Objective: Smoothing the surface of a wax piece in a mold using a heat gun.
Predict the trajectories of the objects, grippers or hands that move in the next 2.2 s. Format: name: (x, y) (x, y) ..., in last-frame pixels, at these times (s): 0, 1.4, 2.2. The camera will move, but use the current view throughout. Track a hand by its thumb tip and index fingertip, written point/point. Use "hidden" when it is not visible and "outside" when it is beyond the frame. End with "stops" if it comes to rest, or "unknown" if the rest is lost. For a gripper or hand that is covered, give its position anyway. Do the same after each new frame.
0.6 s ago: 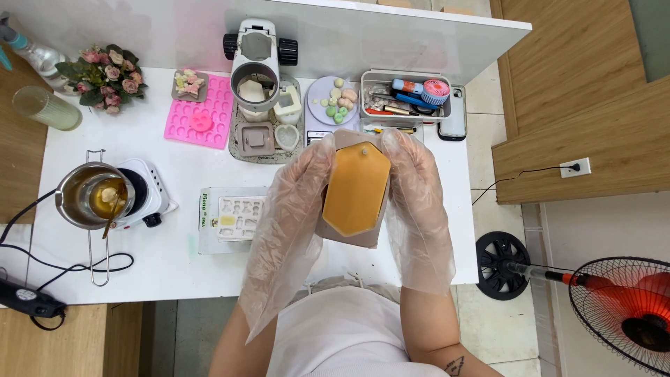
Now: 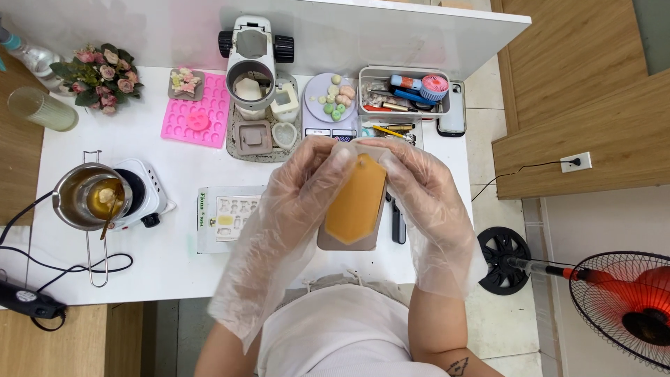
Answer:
left hand: (338, 153)/(347, 157) (323, 166)/(343, 154) (318, 151)/(341, 150)
right hand: (391, 163)/(368, 143) (383, 187)/(361, 149) (382, 167)/(373, 142)

